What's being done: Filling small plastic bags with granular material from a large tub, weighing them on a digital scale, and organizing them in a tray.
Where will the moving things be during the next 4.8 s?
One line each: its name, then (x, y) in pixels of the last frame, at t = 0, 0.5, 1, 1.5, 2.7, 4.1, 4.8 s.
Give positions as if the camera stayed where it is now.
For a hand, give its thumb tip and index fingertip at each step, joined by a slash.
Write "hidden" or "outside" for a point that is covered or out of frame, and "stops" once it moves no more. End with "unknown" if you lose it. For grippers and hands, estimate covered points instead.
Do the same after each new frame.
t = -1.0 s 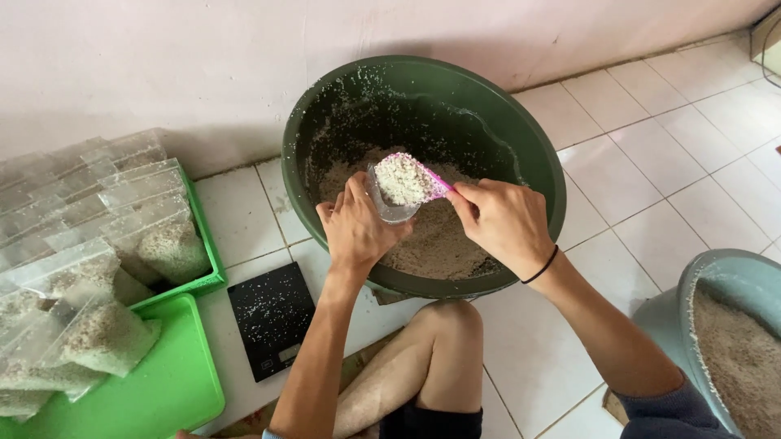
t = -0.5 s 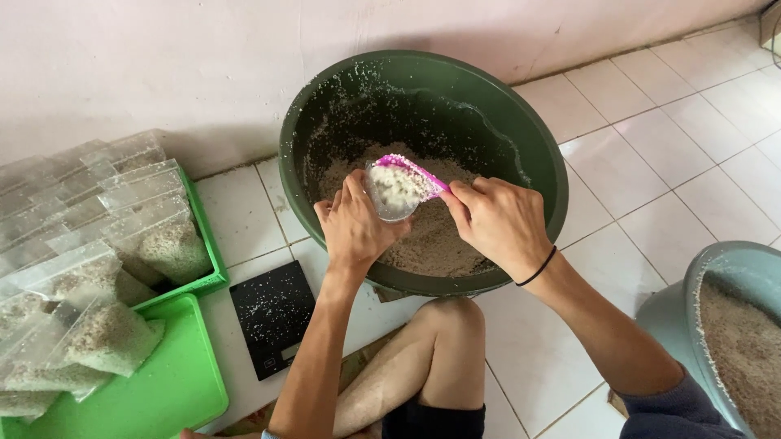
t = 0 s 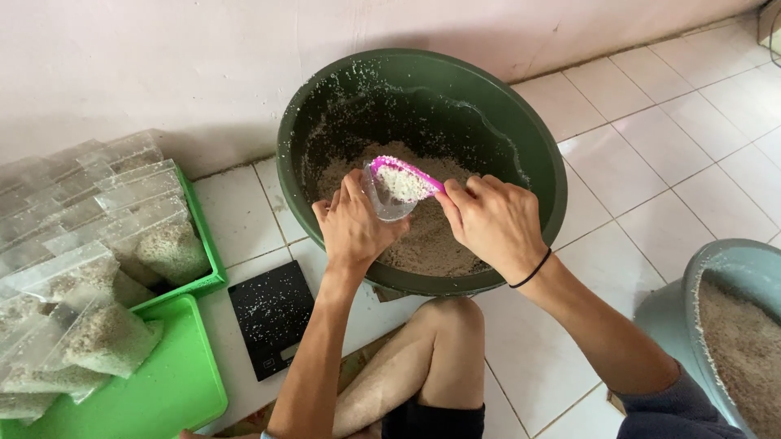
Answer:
pink plastic scoop: (422, 180) (419, 182) (426, 164) (439, 210) (449, 206) (423, 182) (422, 182)
right hand: (442, 195)/(449, 191) (440, 196)/(449, 188) (459, 177)/(459, 181) (465, 203)/(476, 206) (478, 204)/(470, 211) (455, 192)/(450, 190) (450, 195)/(451, 194)

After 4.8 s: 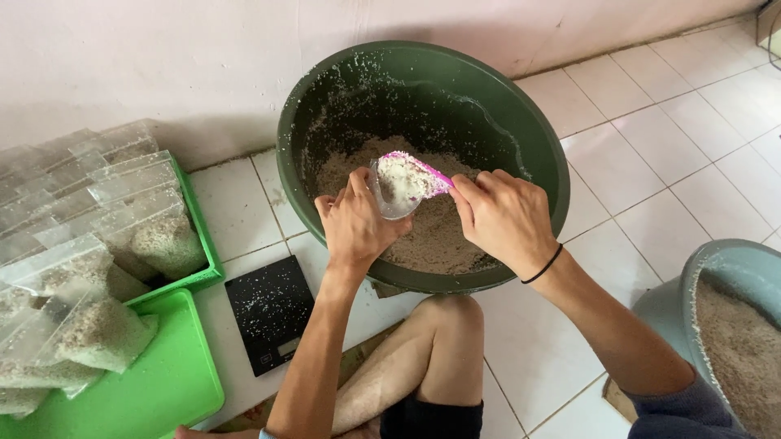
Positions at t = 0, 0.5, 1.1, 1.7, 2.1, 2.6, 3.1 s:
pink plastic scoop: (427, 178) (426, 178) (424, 180) (453, 147) (435, 188) (431, 225) (444, 212)
right hand: (456, 191)/(456, 190) (456, 195)/(455, 191) (453, 197)/(451, 186) (480, 165)/(479, 165) (459, 181)/(463, 187) (448, 221)/(454, 216) (470, 207)/(460, 209)

